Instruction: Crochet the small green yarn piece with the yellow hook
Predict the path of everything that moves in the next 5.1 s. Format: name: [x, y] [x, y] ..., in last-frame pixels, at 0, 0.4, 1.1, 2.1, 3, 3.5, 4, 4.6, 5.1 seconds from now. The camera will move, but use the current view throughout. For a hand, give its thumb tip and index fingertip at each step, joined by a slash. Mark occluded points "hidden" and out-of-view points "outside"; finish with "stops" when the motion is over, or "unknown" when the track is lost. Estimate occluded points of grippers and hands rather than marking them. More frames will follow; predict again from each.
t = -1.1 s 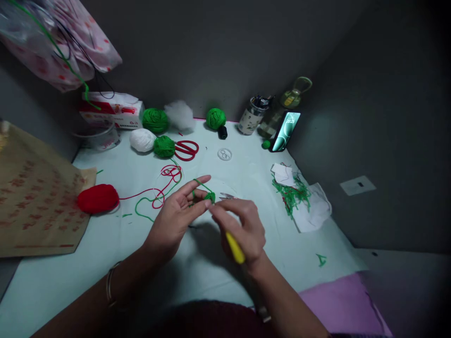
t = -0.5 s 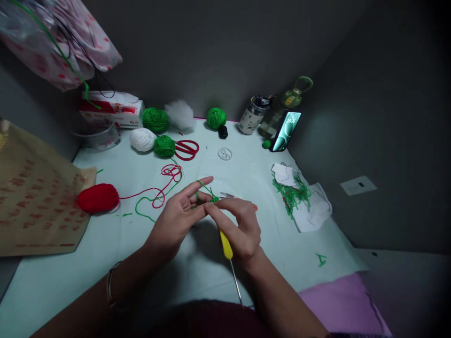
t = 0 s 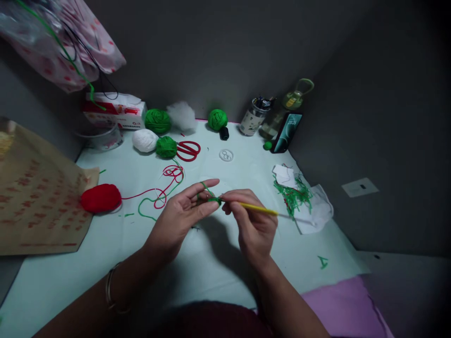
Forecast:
yellow crochet hook: [256, 207] [261, 202] [267, 208] [256, 208] [257, 205] [254, 203] [264, 191] [263, 221] [258, 205]
right hand: [227, 204]/[219, 198] [239, 198]/[230, 197] [242, 204]/[229, 202] [229, 203]/[219, 198] [234, 200]/[226, 199] [233, 197]/[225, 197] [246, 191]/[235, 196] [231, 214]/[221, 205] [236, 199]/[226, 197]

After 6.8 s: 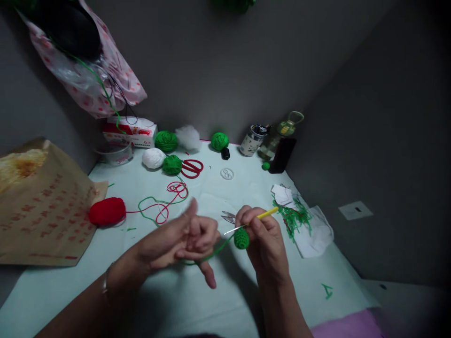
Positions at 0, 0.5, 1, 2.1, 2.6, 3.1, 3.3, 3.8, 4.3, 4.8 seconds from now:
yellow crochet hook: [263, 215] [262, 219] [258, 219] [252, 259] [240, 252] [259, 215] [261, 211] [249, 253] [234, 257] [259, 212]
small green crochet piece: [241, 238] [233, 234] [229, 228] [219, 227] [214, 218] [224, 223] [221, 223] [216, 226] [212, 216] [221, 221]
left hand: [199, 189]/[201, 240] [215, 220]/[230, 217] [230, 230]/[230, 208] [223, 224]/[223, 203] [222, 218]/[221, 198] [224, 225]/[226, 204] [222, 222]/[223, 204] [221, 218]/[221, 200] [220, 216]/[221, 200] [222, 220]/[223, 203]
right hand: [251, 217]/[242, 224] [249, 219]/[240, 222] [243, 216]/[235, 216] [232, 233]/[223, 224] [225, 228]/[219, 216] [240, 213]/[231, 213] [249, 210]/[236, 214] [231, 229]/[222, 219] [226, 229]/[217, 220] [242, 211]/[233, 211]

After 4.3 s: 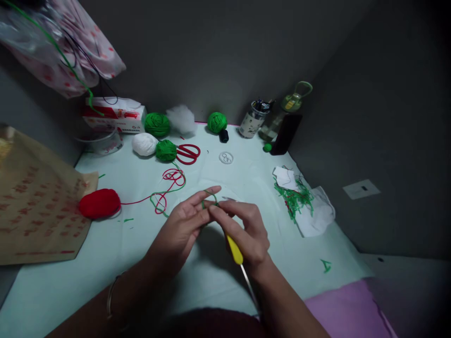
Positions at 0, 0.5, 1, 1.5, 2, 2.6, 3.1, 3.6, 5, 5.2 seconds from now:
yellow crochet hook: [235, 249] [262, 199] [272, 209] [270, 225] [263, 209] [261, 211] [268, 209] [247, 253] [262, 211] [260, 196]
small green crochet piece: [210, 206] [220, 210] [214, 209] [216, 209] [217, 211] [220, 215] [212, 210] [214, 215] [219, 213] [216, 215]
left hand: [218, 205]/[220, 187] [220, 209]/[222, 191] [216, 209]/[216, 189] [220, 208]/[223, 190] [220, 209]/[224, 194] [225, 212]/[224, 190] [218, 209]/[214, 184] [223, 213]/[223, 191] [224, 209]/[218, 182] [221, 212]/[223, 186]
right hand: [226, 218]/[214, 210] [243, 199]/[233, 200] [245, 209]/[232, 208] [238, 215]/[229, 208] [241, 203]/[232, 202] [240, 205]/[230, 203] [246, 207]/[233, 208] [229, 221]/[218, 214] [239, 205]/[229, 206] [249, 193]/[238, 198]

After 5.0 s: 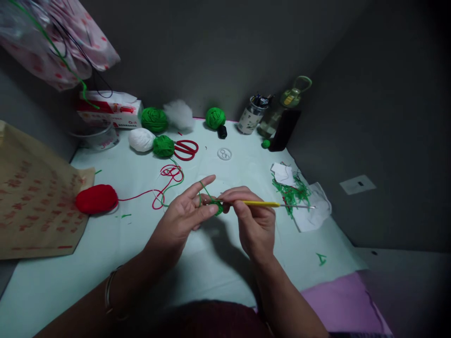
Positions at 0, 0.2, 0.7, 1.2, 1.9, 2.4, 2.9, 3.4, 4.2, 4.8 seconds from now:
yellow crochet hook: [259, 204] [258, 190] [242, 191] [242, 194] [258, 200] [267, 195] [246, 253] [260, 208] [262, 193] [256, 238]
left hand: [222, 203]/[216, 176] [219, 206]/[221, 180] [214, 194]/[212, 197] [213, 193]/[211, 196] [222, 205]/[220, 183] [218, 207]/[217, 186] [216, 210]/[216, 185] [220, 206]/[220, 182] [218, 205]/[220, 185] [221, 205]/[223, 185]
right hand: [237, 198]/[227, 199] [247, 187]/[236, 192] [225, 199]/[218, 187] [224, 200]/[219, 185] [235, 199]/[228, 195] [243, 196]/[233, 200] [223, 220]/[210, 215] [234, 204]/[225, 201] [244, 192]/[234, 196] [232, 212]/[219, 206]

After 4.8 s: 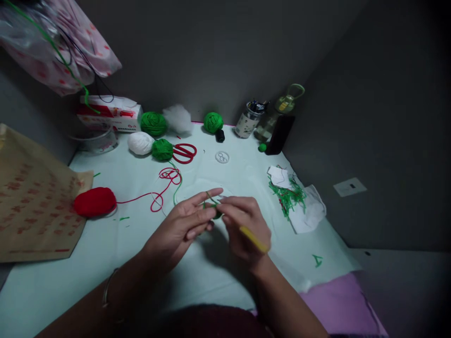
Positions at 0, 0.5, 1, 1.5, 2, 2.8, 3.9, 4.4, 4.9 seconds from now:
yellow crochet hook: [252, 238] [234, 243] [258, 195] [229, 248] [253, 216] [258, 195] [257, 206] [251, 206] [261, 196]
small green crochet piece: [216, 211] [206, 204] [217, 206] [210, 209] [218, 208] [214, 207] [216, 208] [214, 208] [212, 208]
right hand: [229, 213]/[217, 207] [222, 212]/[212, 204] [238, 195]/[229, 196] [220, 217]/[208, 210] [223, 209]/[214, 203] [239, 195]/[231, 200] [228, 204]/[219, 201] [231, 201]/[223, 200] [240, 197]/[229, 201]

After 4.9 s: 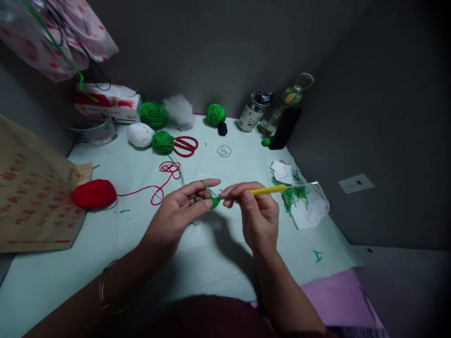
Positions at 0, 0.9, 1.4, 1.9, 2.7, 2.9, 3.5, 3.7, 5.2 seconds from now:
yellow crochet hook: [266, 191] [242, 233] [261, 193] [268, 200] [260, 202] [267, 191] [240, 233] [260, 197] [233, 243]
right hand: [244, 191]/[232, 195] [222, 206]/[211, 199] [236, 192]/[229, 191] [241, 196]/[230, 198] [232, 197]/[223, 196] [246, 191]/[236, 195] [224, 205]/[216, 196] [231, 197]/[221, 193] [222, 211]/[211, 206]

